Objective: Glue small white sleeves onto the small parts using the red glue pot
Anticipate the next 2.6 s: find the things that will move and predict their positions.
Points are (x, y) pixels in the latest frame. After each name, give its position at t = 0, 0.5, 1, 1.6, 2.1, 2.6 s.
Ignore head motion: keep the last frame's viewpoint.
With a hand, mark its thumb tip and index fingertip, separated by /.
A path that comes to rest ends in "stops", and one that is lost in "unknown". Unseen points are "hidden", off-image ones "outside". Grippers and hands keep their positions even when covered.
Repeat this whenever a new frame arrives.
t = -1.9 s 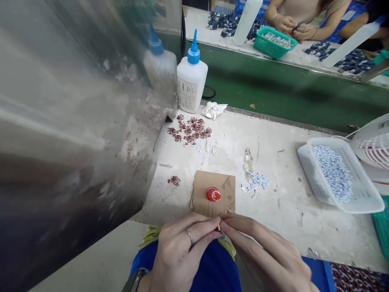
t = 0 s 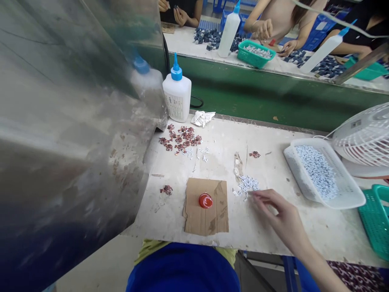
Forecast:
small dark red figure part: hidden hidden hidden (187, 227) (201, 235) (204, 238)
small white sleeve: hidden (246, 202) (216, 204) (213, 205) (207, 233) hidden
right hand: (257, 198)/(253, 194) (252, 208)/(246, 207) (221, 205)/(217, 208) (222, 207)/(215, 209) (216, 236)/(205, 234) (222, 251)/(209, 240)

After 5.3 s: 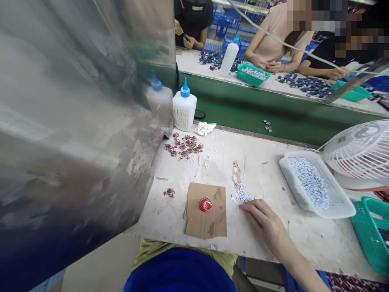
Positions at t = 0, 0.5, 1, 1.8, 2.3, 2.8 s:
small dark red figure part: hidden hidden (172, 241) (186, 230) (190, 228) (203, 238)
small white sleeve: hidden (238, 208) (240, 211) (214, 208) (213, 207) (208, 235)
right hand: (247, 211)/(240, 210) (244, 213)/(240, 213) (243, 216)/(241, 217) (219, 211)/(215, 212) (219, 210)/(214, 210) (213, 237)/(208, 238)

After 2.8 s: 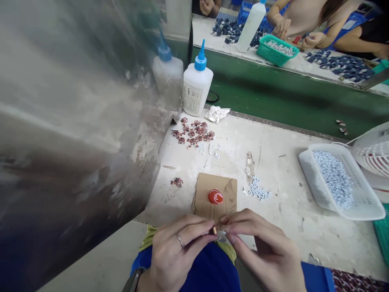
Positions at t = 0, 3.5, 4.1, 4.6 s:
small dark red figure part: (213, 230) (269, 143) stops
small dark red figure part: hidden (180, 234) (197, 222) (209, 233)
small white sleeve: hidden (229, 201) (224, 198) (225, 235)
left hand: (214, 234)/(217, 228) (178, 245)/(178, 236) (197, 224)/(205, 218) (213, 237)/(215, 233)
right hand: (228, 234)/(224, 237) (235, 203)/(230, 206) (231, 203)/(225, 202) (232, 236)/(226, 236)

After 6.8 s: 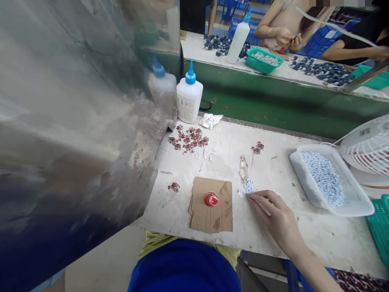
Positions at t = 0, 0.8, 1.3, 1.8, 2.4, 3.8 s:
small white sleeve: hidden (242, 201) (227, 204) (221, 202) (219, 201) hidden
right hand: (254, 201)/(247, 196) (246, 202)/(244, 201) (232, 208)/(230, 207) (226, 203)/(222, 205) (226, 204)/(222, 204) (216, 233)/(206, 231)

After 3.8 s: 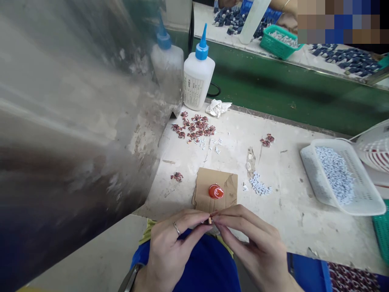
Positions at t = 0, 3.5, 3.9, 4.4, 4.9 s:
small dark red figure part: hidden hidden (192, 213) (207, 224) (213, 225)
small white sleeve: hidden (229, 196) (224, 193) (227, 214) (218, 225)
left hand: (210, 224)/(213, 222) (182, 234)/(179, 227) (187, 212)/(194, 206) (200, 226)/(209, 221) (208, 228)/(217, 222)
right hand: (222, 226)/(212, 225) (235, 199)/(230, 198) (232, 196)/(224, 196) (232, 215)/(227, 217) (225, 228)/(217, 227)

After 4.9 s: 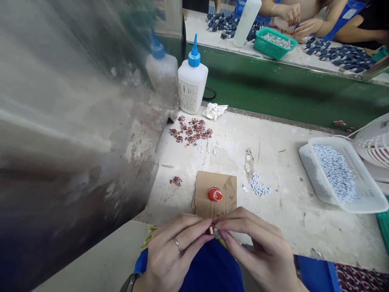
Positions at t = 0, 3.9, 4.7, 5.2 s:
small dark red figure part: (210, 230) (353, 113) stops
small dark red figure part: hidden (157, 240) (210, 237) (207, 237)
small white sleeve: hidden (223, 197) (220, 237) (218, 237)
left hand: (207, 233)/(215, 226) (159, 244)/(164, 237) (216, 240)/(211, 232) (213, 244)/(210, 234)
right hand: (223, 231)/(215, 232) (230, 199)/(224, 200) (235, 240)/(230, 244) (238, 237)/(233, 241)

